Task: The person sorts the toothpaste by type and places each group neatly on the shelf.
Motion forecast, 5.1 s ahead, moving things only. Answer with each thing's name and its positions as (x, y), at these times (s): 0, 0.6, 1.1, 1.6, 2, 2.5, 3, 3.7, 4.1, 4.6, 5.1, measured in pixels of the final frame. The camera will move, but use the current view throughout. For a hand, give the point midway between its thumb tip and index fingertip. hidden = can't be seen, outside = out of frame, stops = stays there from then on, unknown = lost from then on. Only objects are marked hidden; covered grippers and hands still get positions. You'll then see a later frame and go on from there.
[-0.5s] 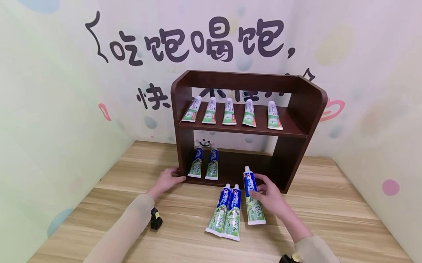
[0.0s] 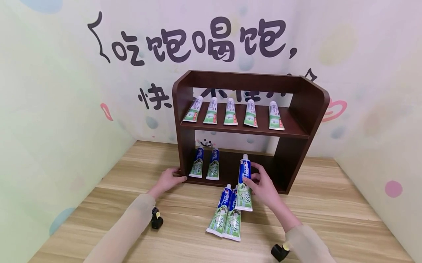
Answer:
blue and green Crest toothpaste tube: (245, 184) (239, 167) (239, 160) (240, 158) (237, 160) (236, 163) (235, 166) stops
right hand: (246, 170) (243, 156) (242, 151) (242, 149) (238, 154) (235, 160) (233, 163) stops

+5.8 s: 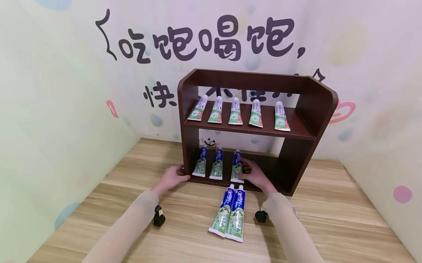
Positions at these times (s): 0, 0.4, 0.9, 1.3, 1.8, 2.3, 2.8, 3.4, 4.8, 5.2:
blue and green Crest toothpaste tube: (237, 214) (237, 214) (237, 214) (237, 214) (237, 214) (237, 214) (237, 214) (237, 214) (249, 213) (252, 213)

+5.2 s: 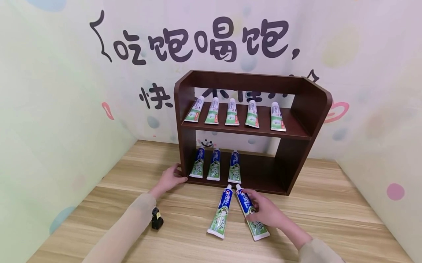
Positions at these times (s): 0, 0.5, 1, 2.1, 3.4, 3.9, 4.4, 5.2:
blue and green Crest toothpaste tube: (250, 213) (249, 213) (249, 213) (250, 194) (250, 166) (252, 163) (254, 166) (254, 170)
right hand: (242, 204) (244, 205) (243, 206) (248, 186) (252, 161) (253, 157) (253, 163) (251, 169)

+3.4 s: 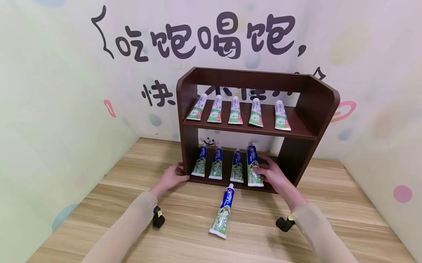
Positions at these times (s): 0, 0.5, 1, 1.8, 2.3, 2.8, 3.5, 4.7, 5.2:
right hand: (255, 161) (256, 157) (256, 163) (254, 168) (255, 169) stops

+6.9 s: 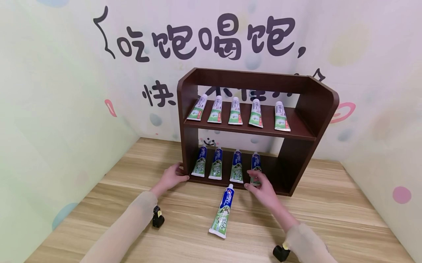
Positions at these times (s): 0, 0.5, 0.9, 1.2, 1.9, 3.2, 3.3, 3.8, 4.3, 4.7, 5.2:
blue and green Crest toothpaste tube: (224, 211) (224, 211) (224, 211) (224, 211) (222, 211) (220, 214) (221, 214) (227, 207) (231, 199) (235, 193) (240, 189)
right hand: (245, 178) (241, 183) (237, 190) (231, 195) (220, 196) (214, 208) (216, 207) (225, 202) (229, 194) (234, 188) (241, 186)

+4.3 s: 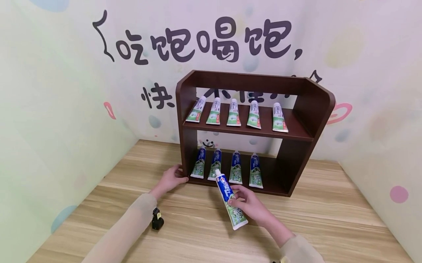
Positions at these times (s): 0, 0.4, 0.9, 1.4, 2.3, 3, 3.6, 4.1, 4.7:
blue and green Crest toothpaste tube: (230, 200) (234, 194) (239, 190) (250, 184) (269, 173) (271, 168) (271, 170) stops
right hand: (228, 195) (233, 189) (240, 187) (251, 181) (270, 172) (271, 169) (270, 171) (267, 173) (270, 176)

